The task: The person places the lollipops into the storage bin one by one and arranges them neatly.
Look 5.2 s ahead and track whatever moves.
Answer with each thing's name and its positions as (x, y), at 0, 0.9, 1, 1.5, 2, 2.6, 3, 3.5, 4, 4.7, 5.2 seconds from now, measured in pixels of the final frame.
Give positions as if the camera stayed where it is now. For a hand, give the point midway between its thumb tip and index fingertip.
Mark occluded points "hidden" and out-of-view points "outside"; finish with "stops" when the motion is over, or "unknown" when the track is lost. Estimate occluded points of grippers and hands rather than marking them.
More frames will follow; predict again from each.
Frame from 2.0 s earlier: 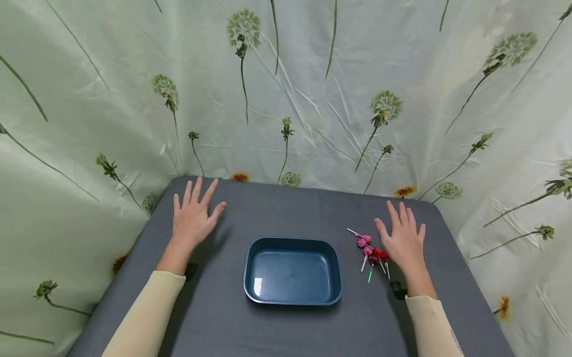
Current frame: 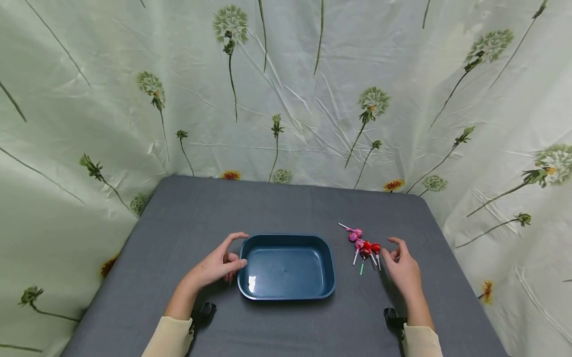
red lollipop with white stick: (376, 251) (376, 251) (376, 251) (376, 249) (377, 249) (380, 248) (378, 243) (368, 235) (347, 233) (329, 237) (312, 240)
right hand: (387, 246) (379, 248) (378, 248) (377, 249) (377, 250) (378, 247) (377, 241) (367, 233) (346, 232) (326, 235) (309, 239)

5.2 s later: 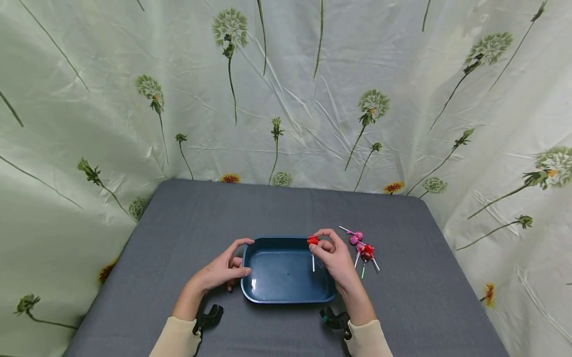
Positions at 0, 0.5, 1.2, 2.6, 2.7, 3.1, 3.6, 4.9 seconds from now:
red lollipop with white stick: (313, 243) (295, 246) (273, 251) (258, 264) (258, 265) (255, 268) stops
right hand: (309, 242) (291, 245) (270, 251) (253, 264) (253, 265) (254, 270) (255, 270) (280, 257)

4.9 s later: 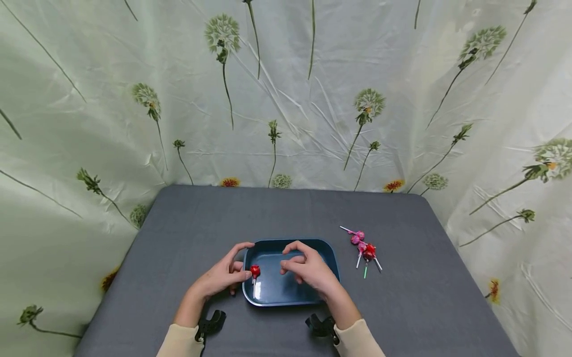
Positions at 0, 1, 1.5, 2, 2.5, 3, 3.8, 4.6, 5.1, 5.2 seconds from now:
right hand: (280, 260) (333, 239) (355, 239) (367, 242) (367, 250) (366, 253) (366, 256) (366, 257) (366, 253) (366, 252)

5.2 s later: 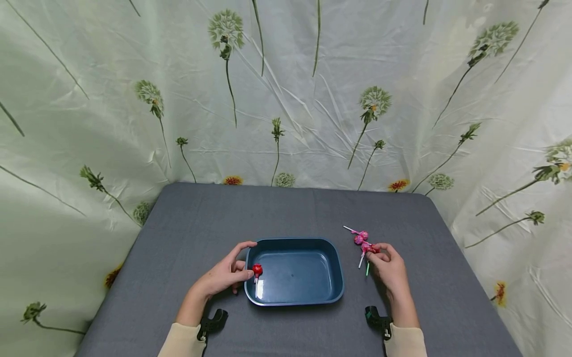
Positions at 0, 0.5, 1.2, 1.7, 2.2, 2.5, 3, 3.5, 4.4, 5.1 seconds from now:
dark red lollipop with green stick: (370, 253) (367, 249) (352, 246) (334, 246) (317, 249) (307, 252) (289, 257) (276, 261) (265, 268) (275, 251)
right hand: (370, 252) (367, 248) (352, 244) (332, 245) (315, 249) (304, 252) (285, 256) (272, 260) (260, 267) (261, 273)

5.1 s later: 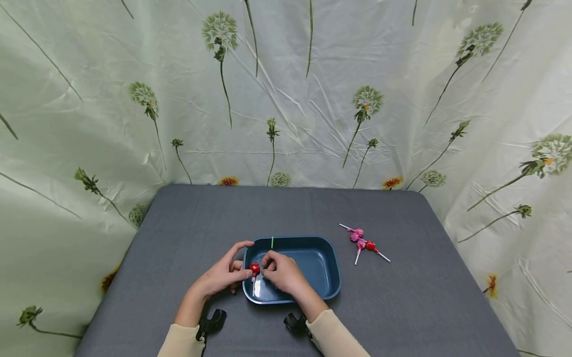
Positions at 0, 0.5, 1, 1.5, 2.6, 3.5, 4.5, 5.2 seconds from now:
dark red lollipop with green stick: (272, 250) (280, 260) stops
right hand: (259, 272) (259, 271) (264, 265) (279, 253) (330, 237) (356, 243) stops

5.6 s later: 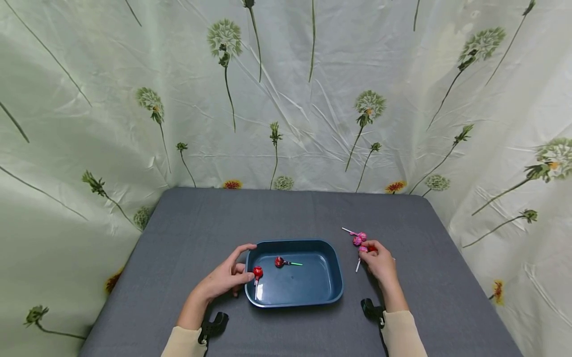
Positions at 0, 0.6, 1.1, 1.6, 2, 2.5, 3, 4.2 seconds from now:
pink lollipop with white stick: (363, 251) (363, 246) (351, 242) (334, 240) (318, 242) (304, 247) (289, 253) (267, 268)
right hand: (360, 251) (361, 244) (348, 238) (329, 238) (314, 242) (298, 246) (283, 252) (260, 269)

